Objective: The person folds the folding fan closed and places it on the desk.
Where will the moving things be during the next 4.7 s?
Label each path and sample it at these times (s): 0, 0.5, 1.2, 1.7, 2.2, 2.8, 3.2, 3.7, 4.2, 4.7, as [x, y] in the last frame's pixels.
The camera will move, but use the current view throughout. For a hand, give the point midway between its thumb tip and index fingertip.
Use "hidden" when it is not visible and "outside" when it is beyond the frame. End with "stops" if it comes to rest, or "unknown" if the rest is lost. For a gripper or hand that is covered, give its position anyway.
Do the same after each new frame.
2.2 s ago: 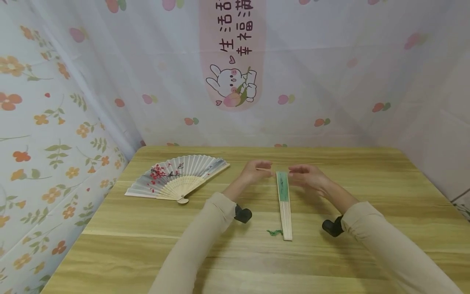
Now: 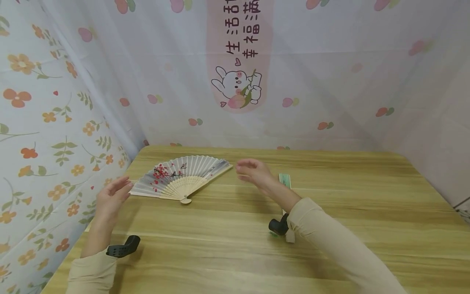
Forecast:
left hand: [133, 180] [130, 185] [130, 187] [133, 189] [133, 190] [133, 193] [133, 194] [134, 194] stops

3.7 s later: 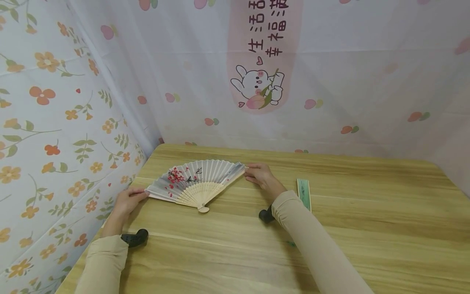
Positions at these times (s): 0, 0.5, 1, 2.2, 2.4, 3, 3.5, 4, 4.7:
white folding fan with red blossoms: [199, 181] [199, 183] [201, 181] [209, 177] [215, 175] [231, 172] [248, 169] [260, 167] [273, 162]
left hand: [149, 193] [149, 193] [148, 189] [156, 184] [160, 183] [174, 178] [187, 176] [200, 172] [206, 166]
right hand: [248, 169] [249, 169] [250, 169] [265, 169] [271, 168] [292, 168] [314, 169] [330, 170] [347, 166]

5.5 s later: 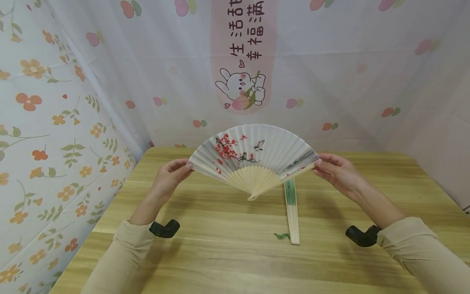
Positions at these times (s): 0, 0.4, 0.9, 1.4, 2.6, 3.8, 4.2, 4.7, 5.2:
white folding fan with red blossoms: [254, 161] [254, 164] [253, 165] [254, 167] [256, 173] [257, 177] [256, 178] stops
left hand: [192, 164] [194, 164] [194, 164] [198, 163] [205, 162] [217, 161] [219, 160] [222, 158] [223, 157]
right hand: [320, 160] [318, 159] [315, 158] [314, 158] [308, 160] [302, 162] [298, 162] [295, 162] [292, 162]

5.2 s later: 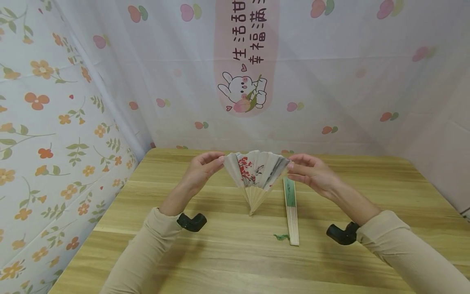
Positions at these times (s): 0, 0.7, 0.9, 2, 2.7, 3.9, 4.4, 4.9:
left hand: [225, 158] [227, 157] [228, 157] [234, 155] [239, 156] [245, 155] stops
right hand: [292, 164] [285, 164] [284, 163] [274, 163] [272, 163] [268, 165] [266, 167] [269, 163]

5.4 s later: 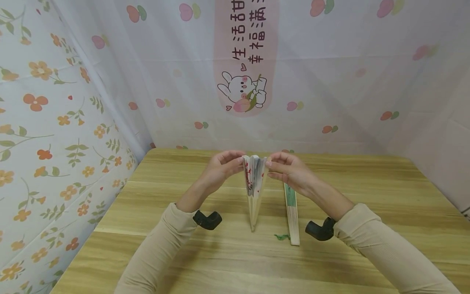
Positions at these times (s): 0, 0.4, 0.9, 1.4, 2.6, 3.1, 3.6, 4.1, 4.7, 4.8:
white folding fan with red blossoms: [254, 190] [256, 191] [255, 193] [255, 199] [256, 200] [257, 203] [262, 204] [260, 204] stops
left hand: [247, 158] [250, 162] [248, 163] [250, 166] [252, 167] [254, 167] stops
right hand: [271, 163] [272, 163] [271, 164] [269, 169] [268, 170] [268, 170] [270, 168] [267, 168] stops

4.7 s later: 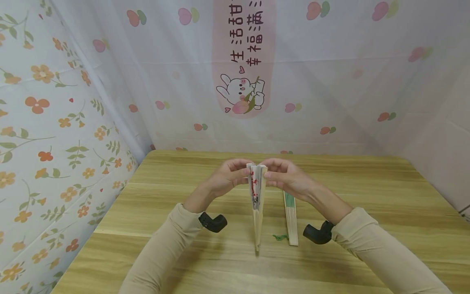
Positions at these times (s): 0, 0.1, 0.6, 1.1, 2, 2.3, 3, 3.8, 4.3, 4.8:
white folding fan with red blossoms: [257, 206] [257, 206] [258, 205] [257, 201] [256, 202] [257, 203] [259, 201] [258, 199] [253, 198] [249, 196]
right hand: [264, 172] [264, 171] [266, 170] [266, 166] [268, 166] [266, 167] [266, 166] [267, 166] [261, 168] [255, 168]

